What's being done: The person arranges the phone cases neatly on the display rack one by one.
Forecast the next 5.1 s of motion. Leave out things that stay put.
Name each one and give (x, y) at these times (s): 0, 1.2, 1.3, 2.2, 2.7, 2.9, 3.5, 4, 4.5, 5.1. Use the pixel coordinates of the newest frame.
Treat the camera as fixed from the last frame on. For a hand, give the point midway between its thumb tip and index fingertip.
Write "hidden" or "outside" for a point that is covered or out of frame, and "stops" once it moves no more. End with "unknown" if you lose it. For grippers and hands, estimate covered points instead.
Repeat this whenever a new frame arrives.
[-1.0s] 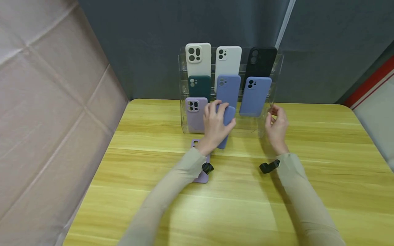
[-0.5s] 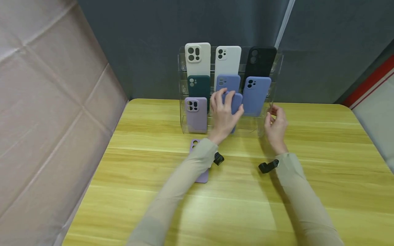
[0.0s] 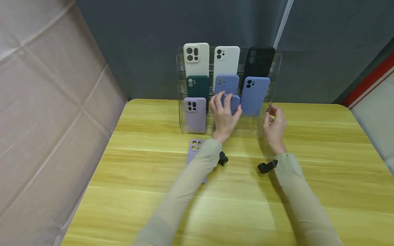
lilac phone case: (197, 161) (197, 161) (197, 161) (197, 161) (197, 161) (197, 161) (198, 162) (198, 162) (199, 159) (210, 150)
left hand: (236, 100) (232, 104) (232, 104) (220, 116) (209, 132) (208, 138) (206, 148) (206, 150) (207, 147) (218, 137)

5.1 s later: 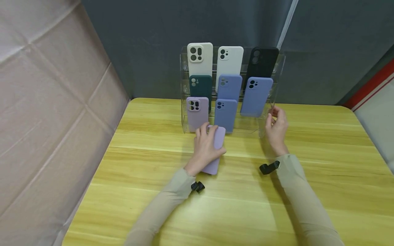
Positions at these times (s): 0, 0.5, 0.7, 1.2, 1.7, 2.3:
lilac phone case: (212, 150) (232, 132) (241, 124) (255, 108) (257, 107) (257, 114)
left hand: (220, 137) (240, 119) (249, 112) (264, 98) (266, 95) (265, 103)

